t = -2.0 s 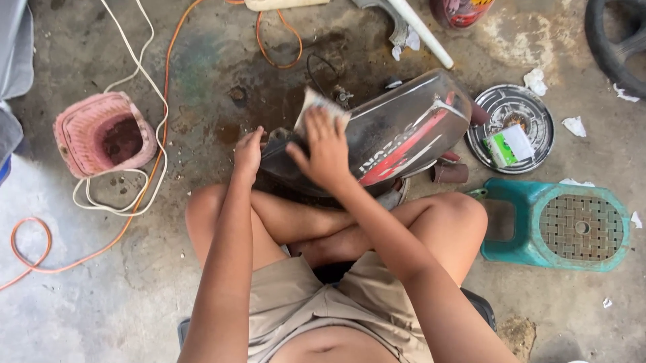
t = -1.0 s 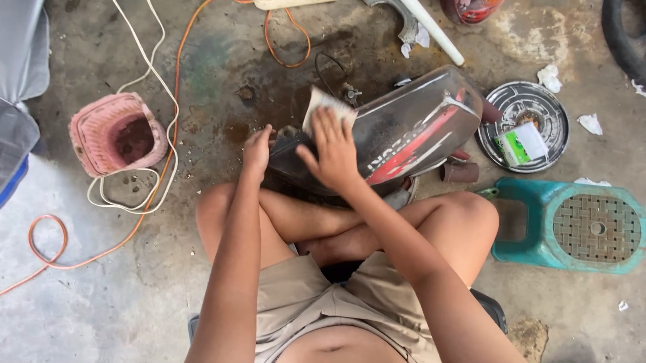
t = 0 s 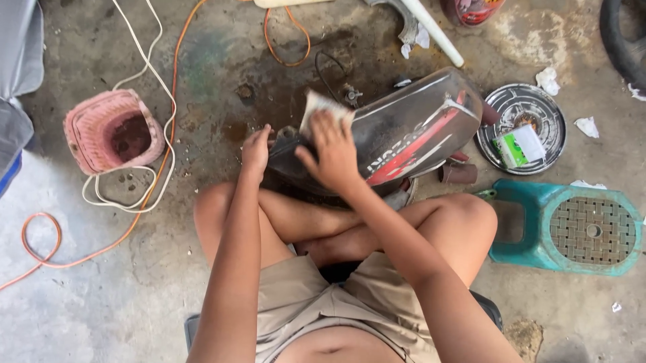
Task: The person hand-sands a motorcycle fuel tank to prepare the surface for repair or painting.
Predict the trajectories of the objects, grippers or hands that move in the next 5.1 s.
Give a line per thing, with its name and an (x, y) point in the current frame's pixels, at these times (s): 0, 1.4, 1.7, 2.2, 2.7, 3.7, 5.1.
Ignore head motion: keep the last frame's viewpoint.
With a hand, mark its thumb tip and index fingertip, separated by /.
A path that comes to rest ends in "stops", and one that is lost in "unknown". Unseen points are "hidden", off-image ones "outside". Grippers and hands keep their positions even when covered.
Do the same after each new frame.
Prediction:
sandpaper sheet: (326, 113) (335, 106) (329, 105) (314, 129) (329, 107) (327, 110) (310, 128)
right hand: (295, 151)/(311, 116) (305, 135)/(321, 107) (298, 142)/(316, 110) (284, 168)/(302, 130) (297, 143)/(316, 110) (297, 145)/(315, 112) (287, 170)/(301, 132)

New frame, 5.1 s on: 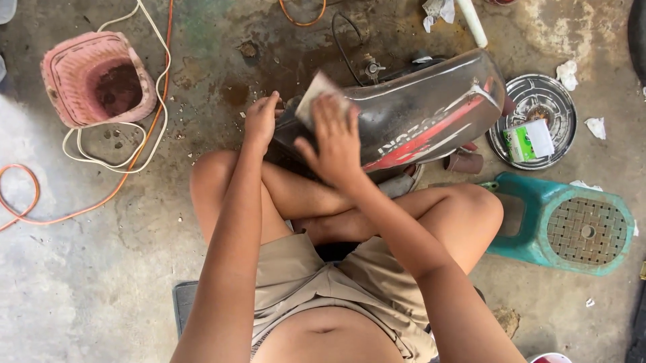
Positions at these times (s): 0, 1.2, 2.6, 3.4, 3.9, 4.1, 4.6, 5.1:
sandpaper sheet: (323, 99) (356, 76) (347, 83) (350, 97) (333, 110) (342, 98) (345, 101) (350, 89)
black and red motorcycle fuel tank: (394, 119) (394, 123) (395, 125) (397, 134) (391, 127) (395, 123) stops
left hand: (277, 94)/(280, 100) (280, 97)/(283, 104) (281, 98)/(283, 103) (282, 97)/(283, 94) (285, 90)/(281, 85) (292, 94)/(291, 94) (298, 97)/(297, 95) (299, 94)/(298, 96)
right hand: (294, 142)/(313, 101) (316, 108)/(341, 79) (307, 121)/(333, 86) (322, 129)/(334, 106) (323, 123)/(322, 118) (313, 123)/(309, 107) (316, 118)/(322, 87) (320, 102)/(328, 71)

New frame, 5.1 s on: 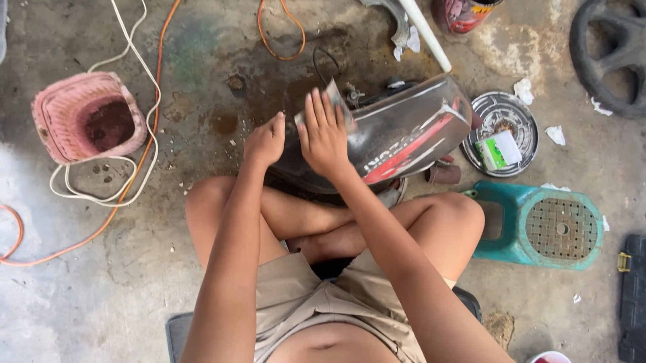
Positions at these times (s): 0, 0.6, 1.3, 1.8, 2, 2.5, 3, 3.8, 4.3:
sandpaper sheet: (329, 110) (328, 122) (334, 134) (337, 132) (345, 126) (346, 127) (364, 126) (350, 125) (353, 125)
right hand: (301, 123)/(307, 94) (297, 144)/(305, 113) (284, 173)/(308, 124) (285, 166)/(310, 119) (297, 151)/(321, 113) (291, 151)/(322, 112) (321, 143)/(344, 112) (329, 144)/(325, 124) (300, 152)/(323, 116)

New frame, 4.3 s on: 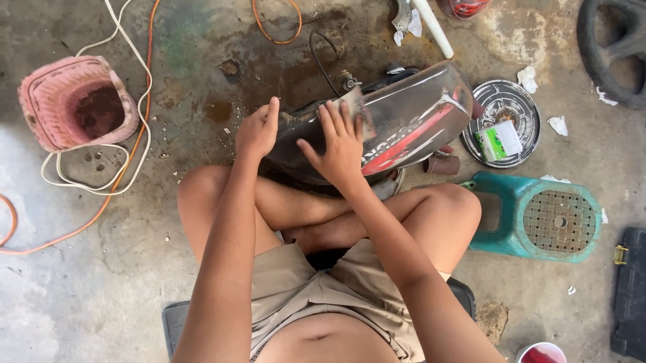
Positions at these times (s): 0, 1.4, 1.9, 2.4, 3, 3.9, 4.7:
sandpaper sheet: (352, 115) (336, 119) (332, 120) (336, 119) (327, 121) (332, 117) (332, 118)
right hand: (297, 143)/(322, 106) (284, 152)/(306, 111) (280, 155)/(300, 114) (280, 149)/(306, 111) (277, 155)/(298, 115) (284, 149)/(305, 112) (285, 151)/(302, 113)

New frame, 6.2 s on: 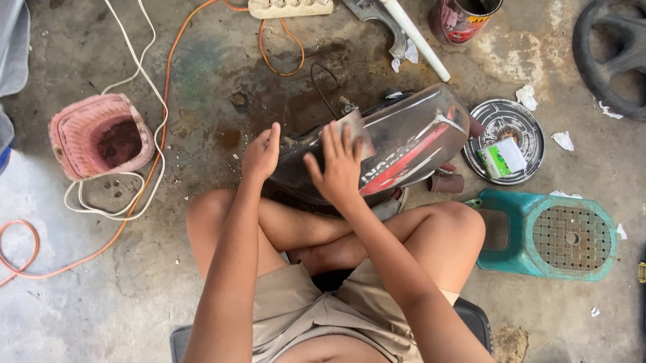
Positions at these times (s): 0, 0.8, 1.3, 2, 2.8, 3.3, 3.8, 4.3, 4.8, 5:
sandpaper sheet: (352, 136) (346, 135) (339, 138) (337, 141) (351, 133) (339, 137) (324, 145) (348, 135) (338, 139) (333, 140)
right hand: (304, 159)/(326, 127) (296, 165)/(319, 128) (294, 172)/(312, 135) (288, 173)/(307, 137) (296, 160)/(323, 125) (292, 166)/(314, 131) (281, 182)/(295, 146) (299, 159)/(322, 127) (292, 172)/(314, 132) (290, 178)/(306, 136)

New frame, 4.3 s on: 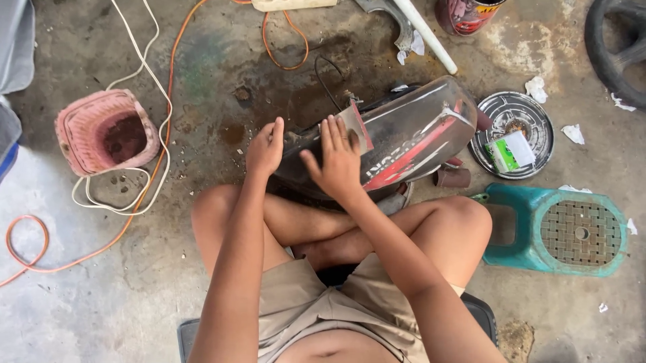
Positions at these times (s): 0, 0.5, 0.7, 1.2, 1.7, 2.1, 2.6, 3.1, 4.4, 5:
sandpaper sheet: (350, 129) (341, 133) (336, 134) (335, 138) (351, 126) (339, 135) (337, 132) (352, 131) (371, 136) (343, 140)
black and red motorcycle fuel tank: (376, 142) (378, 142) (378, 141) (378, 141) (379, 140) (381, 139) (380, 139) (383, 143) (371, 156) (372, 150)
left hand: (281, 120)/(280, 128) (278, 119)/(276, 126) (279, 119)/(277, 126) (282, 120)/(281, 128) (282, 118)/(281, 127) (285, 118)/(283, 127) (282, 118)/(282, 125) (284, 121)/(284, 130) (290, 129)/(294, 138) (290, 126)/(293, 134)
right hand: (301, 154)/(324, 121) (295, 167)/(316, 126) (292, 173)/(308, 131) (292, 174)/(308, 135) (300, 156)/(325, 120) (294, 172)/(310, 131) (290, 167)/(310, 130) (303, 160)/(324, 125) (334, 156)/(343, 132) (303, 172)/(314, 143)

